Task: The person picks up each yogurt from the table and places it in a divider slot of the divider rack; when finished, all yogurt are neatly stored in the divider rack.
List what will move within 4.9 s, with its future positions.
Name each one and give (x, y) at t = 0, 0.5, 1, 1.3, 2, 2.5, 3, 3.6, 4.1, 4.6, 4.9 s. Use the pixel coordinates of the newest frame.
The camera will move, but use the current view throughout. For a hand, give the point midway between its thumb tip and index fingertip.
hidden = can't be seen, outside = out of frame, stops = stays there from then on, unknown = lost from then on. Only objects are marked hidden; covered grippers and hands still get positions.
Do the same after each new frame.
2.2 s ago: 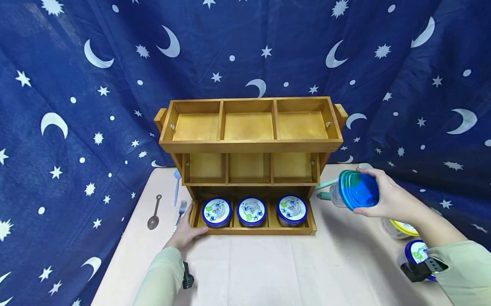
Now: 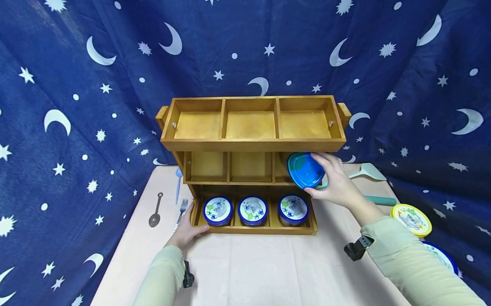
yogurt cup with yellow-rimmed lid: (409, 221) (409, 221) (409, 221) (409, 221) (409, 221) (403, 221) (404, 220) (404, 221) (395, 219) (387, 218) (380, 219)
right hand: (313, 173) (318, 174) (330, 177) (348, 184) (388, 194) (410, 211) (411, 217) (405, 218) (400, 216) (392, 215) (388, 217)

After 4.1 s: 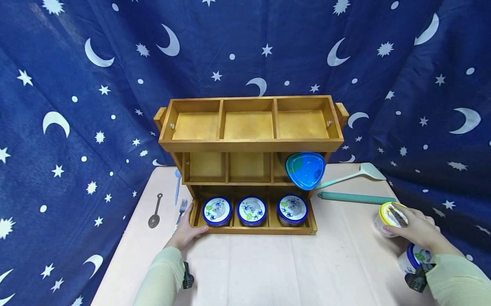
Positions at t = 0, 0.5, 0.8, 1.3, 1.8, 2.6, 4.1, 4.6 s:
yogurt cup with yellow-rimmed lid: (393, 219) (385, 218) (379, 219) (367, 217) (351, 207) (334, 209) (277, 222) (258, 213)
right hand: (399, 215) (391, 215) (387, 216) (371, 216) (357, 206) (338, 212) (280, 228) (260, 219)

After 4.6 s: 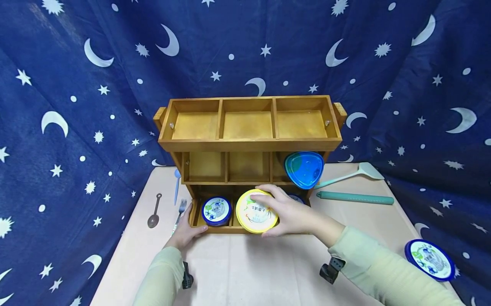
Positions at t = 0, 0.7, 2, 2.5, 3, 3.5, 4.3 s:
yogurt cup with yellow-rimmed lid: (257, 212) (252, 181) (249, 172) stops
right hand: (259, 218) (256, 191) (251, 180) (254, 177) (254, 183) (261, 187) (309, 172)

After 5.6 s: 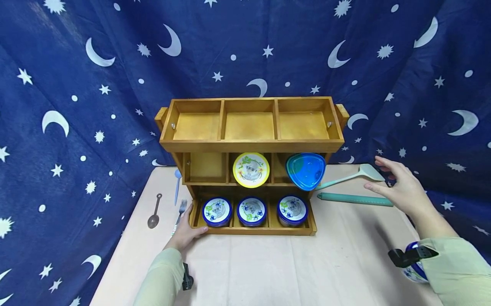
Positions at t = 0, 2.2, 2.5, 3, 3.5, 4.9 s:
yogurt cup with round blue-rimmed lid: (419, 263) hidden (418, 262) (411, 257) (405, 253) (381, 219)

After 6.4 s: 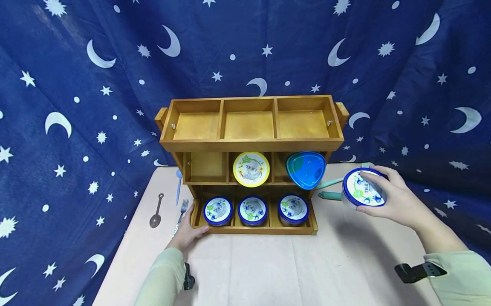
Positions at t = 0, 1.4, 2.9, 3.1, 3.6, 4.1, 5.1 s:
yogurt cup with round blue-rimmed lid: (363, 189) (323, 185) (224, 191) (215, 192) (201, 183) (200, 177) (206, 170)
right hand: (367, 192) (323, 193) (226, 200) (216, 200) (202, 192) (200, 184) (210, 175)

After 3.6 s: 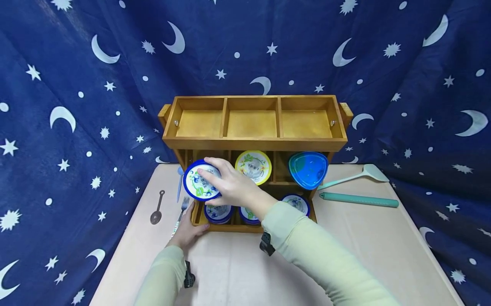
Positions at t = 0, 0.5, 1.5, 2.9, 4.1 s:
yogurt cup with round blue-rimmed lid: (203, 181) (202, 175) (209, 168) stops
right hand: (204, 190) (203, 181) (212, 173) (214, 178) (245, 186)

